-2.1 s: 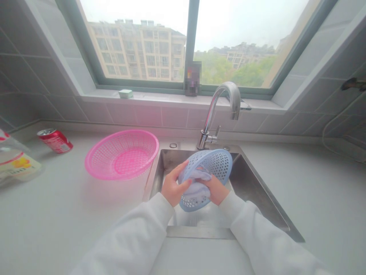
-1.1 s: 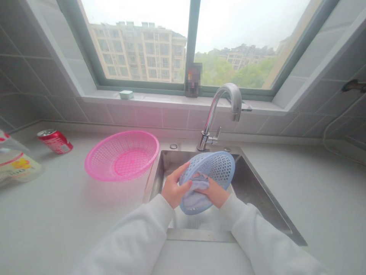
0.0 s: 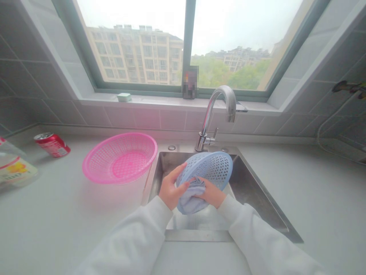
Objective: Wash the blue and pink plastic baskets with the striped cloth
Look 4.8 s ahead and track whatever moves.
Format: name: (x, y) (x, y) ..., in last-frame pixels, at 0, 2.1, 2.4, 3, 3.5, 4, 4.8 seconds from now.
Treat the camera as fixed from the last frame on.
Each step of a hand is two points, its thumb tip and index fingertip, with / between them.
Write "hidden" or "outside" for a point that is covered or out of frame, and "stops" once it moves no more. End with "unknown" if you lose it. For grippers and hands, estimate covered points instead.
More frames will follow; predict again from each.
blue plastic basket: (205, 180) (205, 187) (202, 186) (203, 189) (203, 189) (204, 188) (201, 190)
striped cloth: (192, 196) (192, 196) (200, 183) (191, 199) (191, 200) (195, 193) (202, 181)
left hand: (190, 182)/(186, 165) (195, 185)/(192, 168) (196, 193)/(189, 163) (192, 183)/(190, 165) (194, 186)/(192, 167) (192, 185)/(191, 165) (195, 196)/(190, 165)
right hand: (188, 192)/(187, 185) (188, 195)/(187, 186) (198, 173)/(195, 171) (186, 196)/(185, 187) (186, 199)/(184, 189) (189, 186)/(185, 182) (198, 175)/(198, 171)

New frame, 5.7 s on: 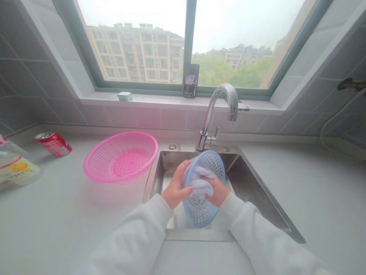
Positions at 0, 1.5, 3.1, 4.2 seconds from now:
blue plastic basket: (204, 188) (205, 187) (207, 186) (202, 181)
striped cloth: hidden (195, 187) (199, 186) (204, 183)
left hand: (194, 189)/(191, 164) (187, 181)/(191, 164) (192, 187)/(194, 167) (192, 195)/(197, 169)

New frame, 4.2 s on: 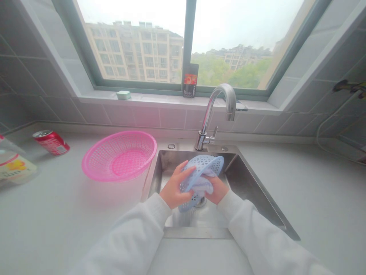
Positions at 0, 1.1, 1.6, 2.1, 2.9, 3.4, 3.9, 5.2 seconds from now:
blue plastic basket: (200, 180) (200, 187) (181, 164) (178, 160) (182, 164) (190, 171) (181, 175) (128, 146)
pink plastic basket: (121, 157) (121, 157) (121, 157) (121, 157) (121, 157) (121, 157) (112, 144) (156, 132)
striped cloth: (202, 182) (196, 201) (221, 163) (215, 166) (221, 164) (223, 167) (214, 166) (192, 164)
left hand: (191, 193)/(195, 168) (189, 183)/(188, 166) (167, 167)/(162, 150) (158, 163)/(157, 147) (161, 162)/(160, 148) unknown
right hand: (196, 174)/(192, 171) (192, 199)/(191, 191) (221, 159)/(220, 159) (215, 163)/(214, 158) (222, 158)/(226, 158) (228, 160)/(237, 166) (215, 162)/(222, 162) (192, 155)/(194, 153)

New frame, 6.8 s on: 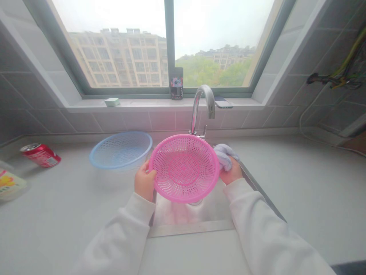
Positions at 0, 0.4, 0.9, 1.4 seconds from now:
pink plastic basket: (184, 168) (187, 166) (195, 179) (196, 180)
striped cloth: (225, 156) (227, 156) (212, 163) (196, 170)
left hand: (157, 172)/(155, 159) (165, 174)/(158, 155) (172, 174)/(178, 168) (189, 190)/(182, 162)

